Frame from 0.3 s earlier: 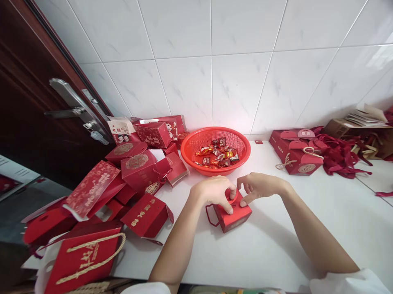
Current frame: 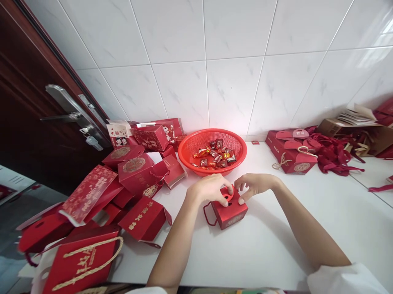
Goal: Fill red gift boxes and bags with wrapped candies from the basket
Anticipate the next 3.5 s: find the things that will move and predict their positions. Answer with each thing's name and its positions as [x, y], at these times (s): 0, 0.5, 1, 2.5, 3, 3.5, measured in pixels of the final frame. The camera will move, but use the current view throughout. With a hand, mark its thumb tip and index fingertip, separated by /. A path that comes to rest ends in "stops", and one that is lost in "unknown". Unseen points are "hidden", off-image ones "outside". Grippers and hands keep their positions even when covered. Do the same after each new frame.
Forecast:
small red gift box with cord handles: [230, 210] [229, 206] [231, 196] [345, 161] [325, 160] [323, 161]
left hand: [227, 206]/[231, 197] [228, 211]/[229, 192] [226, 197]/[233, 183] [222, 165]/[225, 161] stops
right hand: [239, 206]/[236, 196] [238, 195]/[243, 189] [240, 179]/[241, 181] [354, 138]/[354, 138] [322, 144]/[327, 146] [318, 146]/[323, 144]

